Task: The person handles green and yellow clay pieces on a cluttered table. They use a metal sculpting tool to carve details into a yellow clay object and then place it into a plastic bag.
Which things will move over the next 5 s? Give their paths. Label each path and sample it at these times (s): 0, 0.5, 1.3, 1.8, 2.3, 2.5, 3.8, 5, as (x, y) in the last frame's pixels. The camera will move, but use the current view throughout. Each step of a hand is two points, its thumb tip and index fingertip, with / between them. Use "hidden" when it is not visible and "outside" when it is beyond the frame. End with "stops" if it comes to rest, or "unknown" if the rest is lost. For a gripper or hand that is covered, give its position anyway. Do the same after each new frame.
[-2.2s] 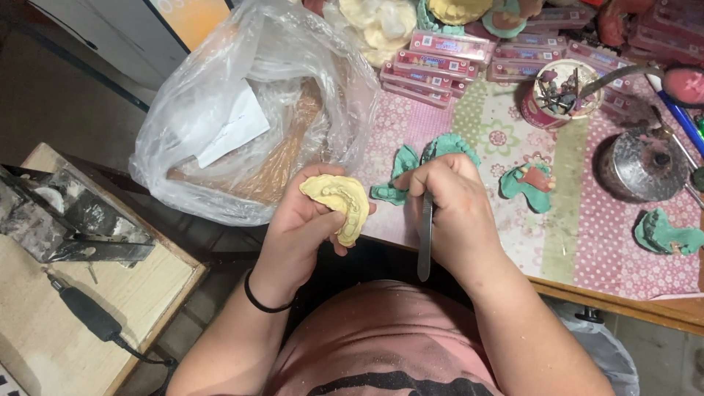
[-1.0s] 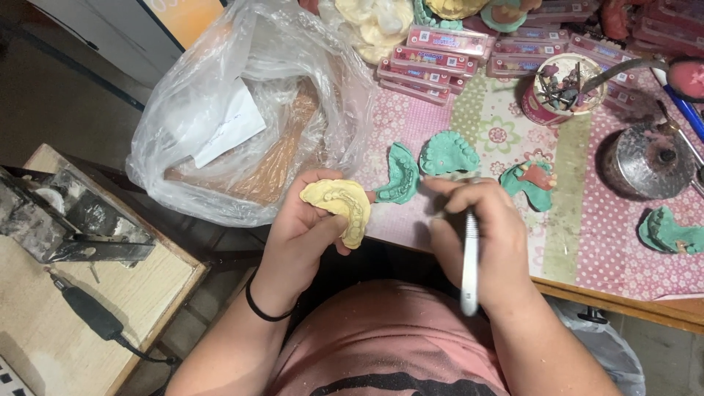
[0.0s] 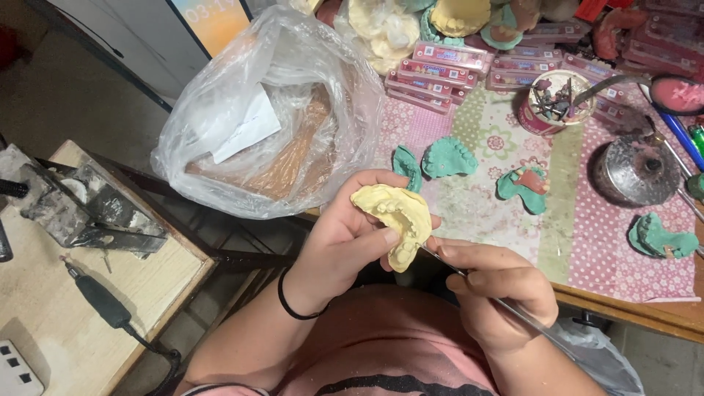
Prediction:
yellow clay dental mold: (398, 218) (399, 224) (396, 228) (397, 231) (398, 234) (397, 236) (398, 232) (416, 250)
metal sculpting tool: (500, 300) (500, 314) (486, 320) (472, 317) (497, 325) (493, 329) (468, 317) (534, 300)
left hand: (400, 230)/(405, 188) (400, 238)/(405, 193) (396, 245)/(402, 197) (397, 246)/(405, 200) (399, 250)/(409, 201) (396, 252)/(406, 204) (399, 247)/(403, 200) (435, 297)/(418, 213)
right hand: (454, 285)/(476, 291) (448, 293)/(466, 296) (440, 290)/(446, 295) (439, 300)/(440, 268) (446, 303)/(463, 309) (442, 301)/(458, 309) (438, 288)/(437, 258) (482, 278)/(505, 280)

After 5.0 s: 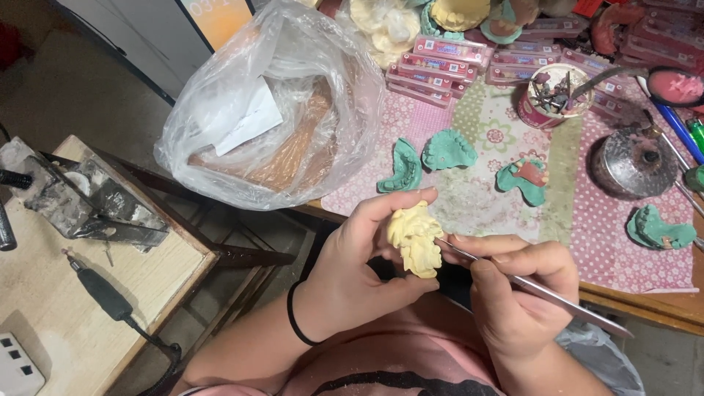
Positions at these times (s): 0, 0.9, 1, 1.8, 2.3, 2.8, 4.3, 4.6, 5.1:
metal sculpting tool: (530, 286) (528, 272) (533, 267) (527, 251) (531, 254) (530, 255) (508, 300) (505, 304) (500, 306)
left hand: (434, 284)/(417, 201) (428, 282)/(420, 200) (430, 280)/(418, 199) (425, 276)/(417, 201) (431, 277)/(423, 204) (433, 280)/(426, 204) (410, 278)/(429, 186) (408, 280)/(431, 188) (408, 281)/(431, 194)
right hand: (480, 266)/(502, 267) (475, 261)/(497, 259) (481, 255)/(501, 257) (479, 239)/(492, 243) (476, 243)/(491, 244) (473, 241)/(489, 245) (462, 282)/(465, 283) (458, 287)/(465, 289) (454, 284)/(459, 286)

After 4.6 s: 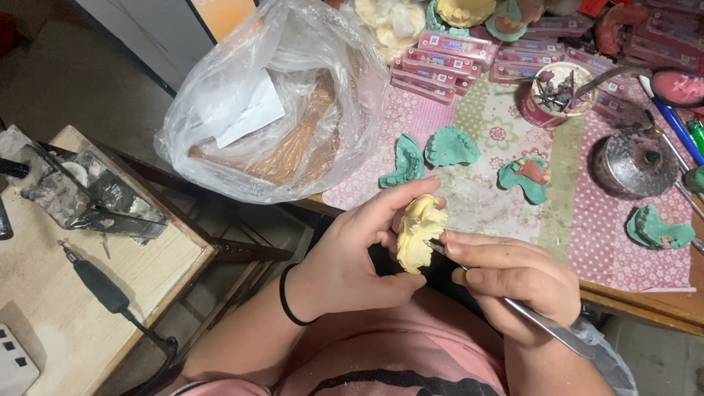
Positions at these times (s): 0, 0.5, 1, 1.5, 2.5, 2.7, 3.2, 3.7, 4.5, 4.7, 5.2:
metal sculpting tool: (508, 300) (504, 302) (497, 303) (487, 307) (534, 272) (535, 263) (529, 237) (533, 283) (532, 289) (520, 291) (515, 288)
left hand: (412, 275)/(437, 183) (411, 276)/(436, 189) (416, 279)/(433, 192) (415, 287)/(434, 191) (437, 291)/(439, 192) (432, 288)/(440, 188) (431, 271)/(431, 192) (442, 270)/(421, 196) (435, 251)/(419, 194) (441, 250)/(423, 200) (441, 249)/(424, 200)
right hand: (461, 283)/(468, 285) (458, 280)/(463, 282) (455, 280)/(458, 284) (447, 281)/(458, 285) (476, 251)/(501, 255) (476, 248)/(500, 250) (479, 234)/(497, 236) (479, 274)/(506, 270) (478, 269)/(504, 273) (469, 267)/(495, 271) (466, 268)/(489, 273)

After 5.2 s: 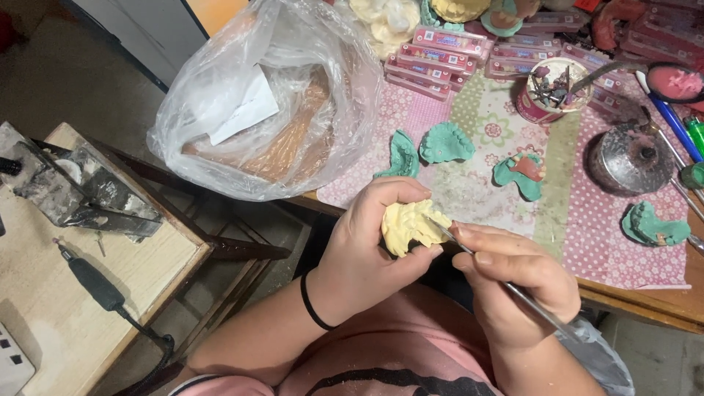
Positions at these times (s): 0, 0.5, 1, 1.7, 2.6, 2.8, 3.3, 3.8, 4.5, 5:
yellow clay dental mold: (414, 224) (412, 222) (409, 220) (405, 222) (403, 226) (403, 227) (401, 223) (400, 223) (399, 222) (402, 217)
metal sculpting tool: (508, 284) (507, 290) (514, 290) (503, 302) (482, 310) (479, 307) (464, 302) (459, 299) (474, 305) (471, 300)
left hand: (434, 246)/(416, 196) (430, 242)/(416, 195) (431, 244)/(412, 196) (429, 247)/(403, 204) (429, 249)/(397, 205) (424, 246)/(396, 205) (417, 241)/(394, 199) (414, 239)/(392, 199) (417, 240)/(393, 200) (419, 241)/(400, 197)
right hand: (459, 264)/(482, 270) (449, 264)/(469, 269) (457, 266)/(484, 269) (450, 275)/(480, 287) (442, 286)/(459, 291) (438, 281)/(455, 288) (427, 276)/(445, 282) (423, 270)/(439, 278) (432, 276)/(446, 282) (431, 281)/(445, 279)

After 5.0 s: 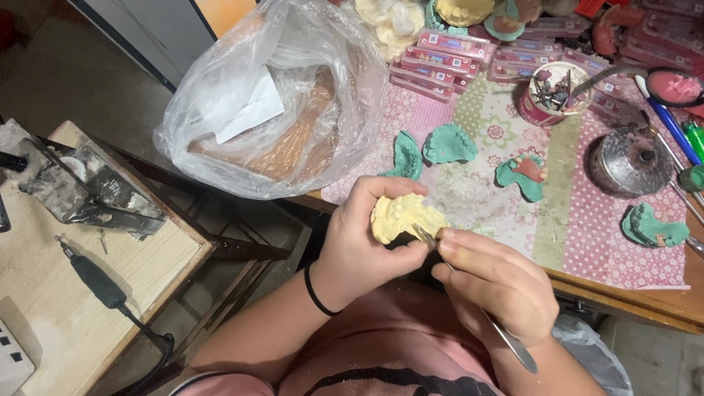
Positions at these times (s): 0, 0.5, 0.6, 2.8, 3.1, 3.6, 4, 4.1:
yellow clay dental mold: (406, 217) (408, 221) (407, 221) (403, 225) (415, 214) (419, 185) (353, 230) (325, 229)
metal sculpting tool: (474, 298) (465, 303) (465, 303) (561, 331) outside hidden hidden hidden
left hand: (422, 240)/(404, 197) (429, 248)/(405, 206) (429, 248)/(404, 206) (400, 255)/(404, 206) (404, 250)/(400, 193) (411, 226)/(393, 159) (349, 223)/(334, 200) (333, 226)/(312, 202)
right hand: (434, 280)/(449, 278) (428, 275)/(445, 276) (427, 274)/(444, 276) (525, 279)/(528, 218) (702, 283)/(674, 274) outside outside unknown

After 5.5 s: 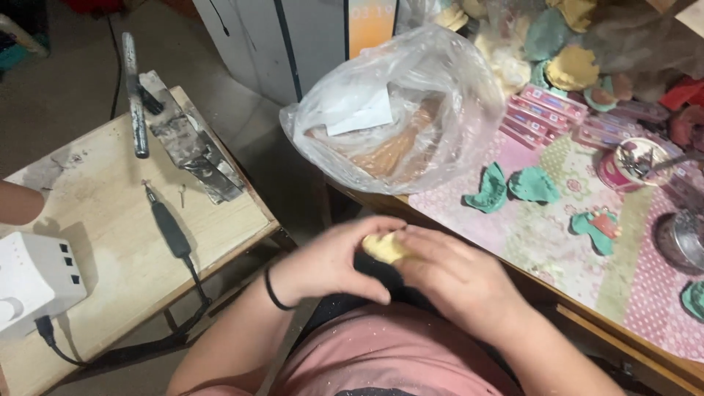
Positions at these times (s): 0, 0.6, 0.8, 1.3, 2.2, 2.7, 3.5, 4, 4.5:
yellow clay dental mold: (384, 247) (415, 98) stops
clear plastic bag: (396, 113) (414, 109) (410, 108) (398, 106) (391, 99) (400, 109) (409, 97) (401, 109) (404, 122)
white paper slip: (360, 110) (360, 110) (357, 116) (409, 87) (580, 127) (530, 154) stops
left hand: (387, 286)/(397, 226) (332, 122)/(337, 65) (324, 119)/(339, 66) (303, 116)/(318, 96) (278, 133)/(311, 86) (301, 141)/(310, 127) (331, 147)/(326, 136) (317, 151)/(330, 116) (305, 155)/(331, 109)
right hand: (405, 275)/(407, 262) (434, 136)/(432, 134) (383, 141)/(374, 116) (399, 98)/(400, 106) (589, 127)/(565, 101) (366, 140)/(362, 109) (362, 135)/(373, 126) (394, 182)/(382, 149) (404, 211)/(388, 199)

